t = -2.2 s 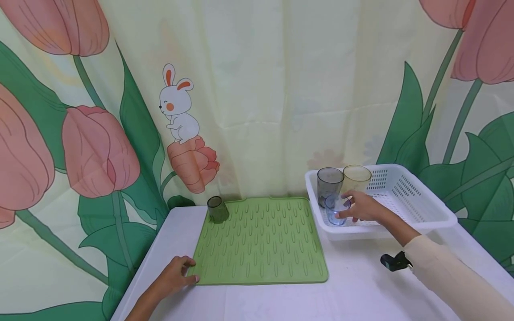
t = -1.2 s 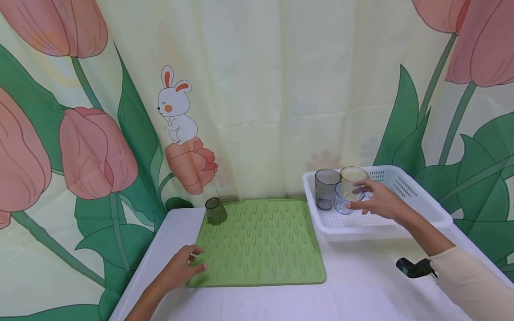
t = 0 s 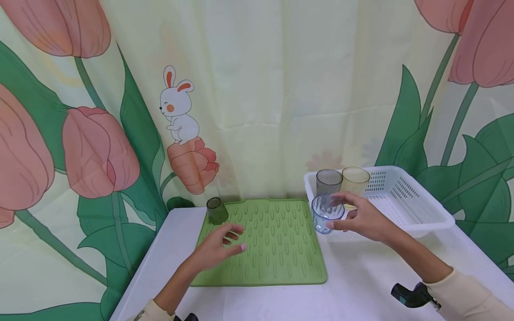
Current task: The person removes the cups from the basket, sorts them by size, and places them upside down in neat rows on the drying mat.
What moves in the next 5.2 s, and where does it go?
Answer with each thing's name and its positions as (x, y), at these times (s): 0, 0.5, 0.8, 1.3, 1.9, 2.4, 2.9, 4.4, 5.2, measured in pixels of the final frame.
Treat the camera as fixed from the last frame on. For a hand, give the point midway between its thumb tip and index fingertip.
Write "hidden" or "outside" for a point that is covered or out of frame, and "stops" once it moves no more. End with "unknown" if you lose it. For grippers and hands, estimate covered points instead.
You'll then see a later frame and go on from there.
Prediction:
small clear blue cup: (326, 214) (315, 226) (306, 235) (298, 246) (294, 253) (292, 255) (289, 251) stops
left hand: (249, 239) (265, 236) (277, 238) (292, 243) (294, 249) (294, 252) (290, 250) (289, 249) (285, 250)
right hand: (333, 211) (323, 225) (313, 234) (303, 244) (300, 251) (299, 252) (298, 260) (295, 266) (302, 259)

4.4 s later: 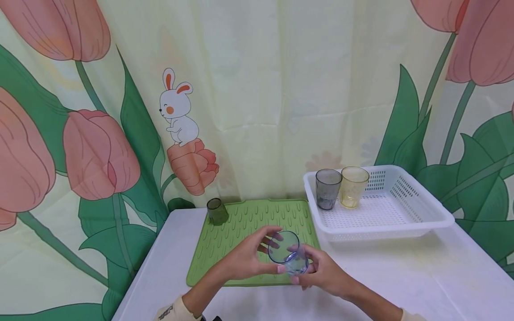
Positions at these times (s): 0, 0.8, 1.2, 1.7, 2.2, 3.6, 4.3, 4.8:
small clear blue cup: (288, 252) (291, 250) (291, 248) (291, 247) (290, 247) (289, 231) (286, 224) (285, 218)
left hand: (287, 248) (284, 249) (283, 250) (282, 252) (282, 252) (261, 254) (246, 257) (237, 259)
right hand: (294, 266) (301, 258) (302, 253) (302, 249) (302, 246) (302, 230) (298, 221) (295, 216)

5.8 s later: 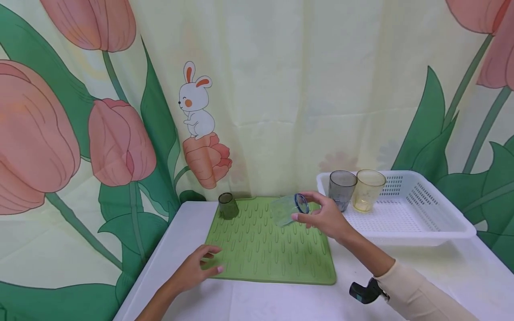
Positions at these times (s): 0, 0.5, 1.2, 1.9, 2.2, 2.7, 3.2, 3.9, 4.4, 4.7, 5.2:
small clear blue cup: (289, 210) (284, 207) (277, 207) (270, 208) (268, 205) (263, 202) (259, 200) (259, 201) (258, 205) stops
left hand: (224, 259) (216, 264) (210, 266) stops
right hand: (300, 207) (293, 204) (285, 202) (277, 202) (274, 199) (268, 195) (263, 193) (261, 196) (261, 199) stops

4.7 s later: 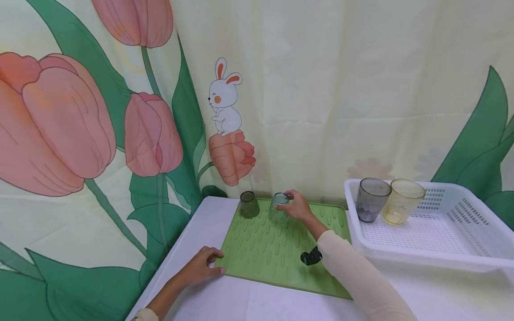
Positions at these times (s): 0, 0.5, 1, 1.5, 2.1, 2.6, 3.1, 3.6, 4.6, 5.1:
right hand: (282, 202) (280, 202) (281, 203) (280, 202) (279, 202) (279, 200) (280, 200) (281, 200) (292, 208) (311, 215)

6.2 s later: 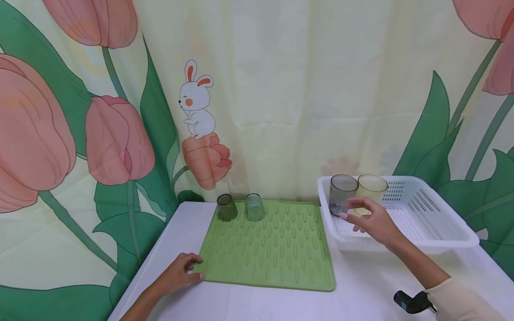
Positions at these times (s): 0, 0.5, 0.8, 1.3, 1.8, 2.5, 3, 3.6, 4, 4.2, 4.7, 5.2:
large clear yellow cup: (370, 191) (370, 191) (370, 191) (370, 191) (370, 191) (369, 195) (369, 195) (370, 196) (374, 199) (376, 200) (376, 195) (374, 190)
left hand: (204, 271) (205, 271) (204, 270) (205, 271) (211, 265) (227, 254) (239, 248) (252, 244) (259, 241) (262, 240) (266, 238) (269, 233)
right hand: (350, 208) (377, 200) (389, 194) (387, 192) (383, 192) (376, 192) (376, 190) (378, 192) (380, 193) (382, 193) (385, 188) (383, 183)

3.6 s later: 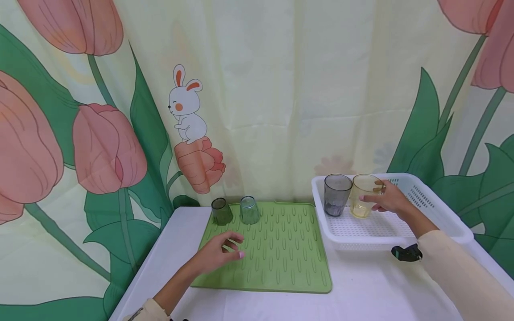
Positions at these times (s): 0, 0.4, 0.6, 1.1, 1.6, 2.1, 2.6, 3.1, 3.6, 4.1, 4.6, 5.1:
large clear yellow cup: (364, 195) (368, 197) (369, 198) (369, 194) (366, 189) (353, 192) (339, 205) (322, 221) (308, 232) (299, 241) (297, 243) (294, 248)
left hand: (246, 248) (252, 245) (256, 243) (259, 241) (262, 236) (265, 230) (271, 226) (279, 222) (290, 225) (295, 230) (296, 233) (296, 237)
right hand: (372, 190) (374, 192) (376, 192) (378, 187) (375, 181) (362, 183) (348, 196) (330, 211) (313, 225) (305, 235) (302, 239) (299, 242)

